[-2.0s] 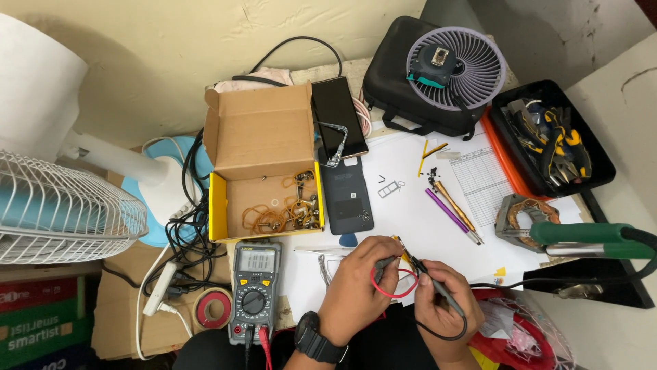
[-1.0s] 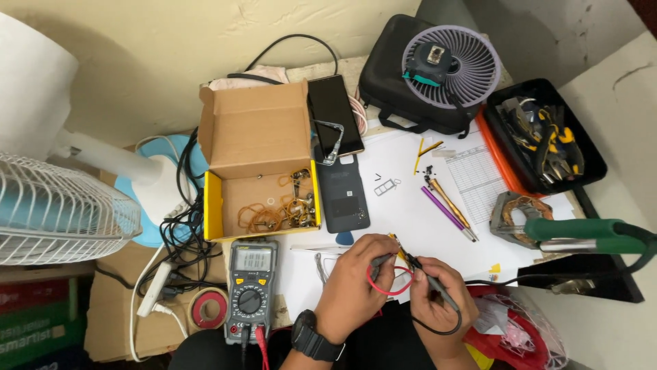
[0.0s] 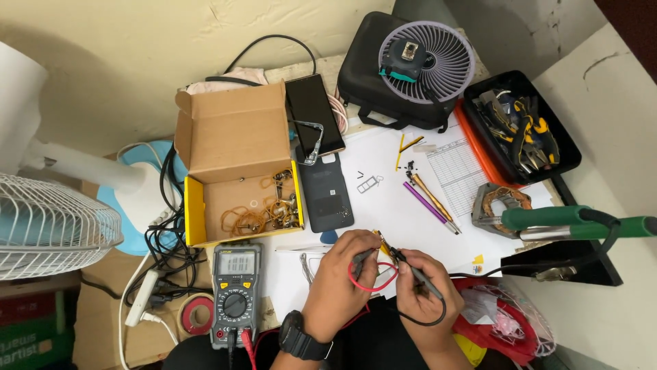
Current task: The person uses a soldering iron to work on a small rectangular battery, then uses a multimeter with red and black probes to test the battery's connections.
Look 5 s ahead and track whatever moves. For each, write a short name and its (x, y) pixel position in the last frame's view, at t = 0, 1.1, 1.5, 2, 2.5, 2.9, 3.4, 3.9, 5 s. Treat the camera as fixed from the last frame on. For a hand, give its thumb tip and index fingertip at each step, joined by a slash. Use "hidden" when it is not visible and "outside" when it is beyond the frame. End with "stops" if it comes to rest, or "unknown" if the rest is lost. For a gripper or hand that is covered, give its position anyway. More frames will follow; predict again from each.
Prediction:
multimeter probe with black lead: (419, 274) (418, 274) (417, 272) (422, 267) (422, 267) (421, 267) (421, 267) (432, 272) (428, 274)
right hand: (403, 265)/(410, 258) (403, 264)/(409, 258) (403, 263)/(409, 257) (409, 259)/(414, 251) (407, 259)/(410, 250) (406, 259)/(410, 250) (405, 259)/(409, 250) (418, 264)/(422, 263) (418, 264)/(419, 264)

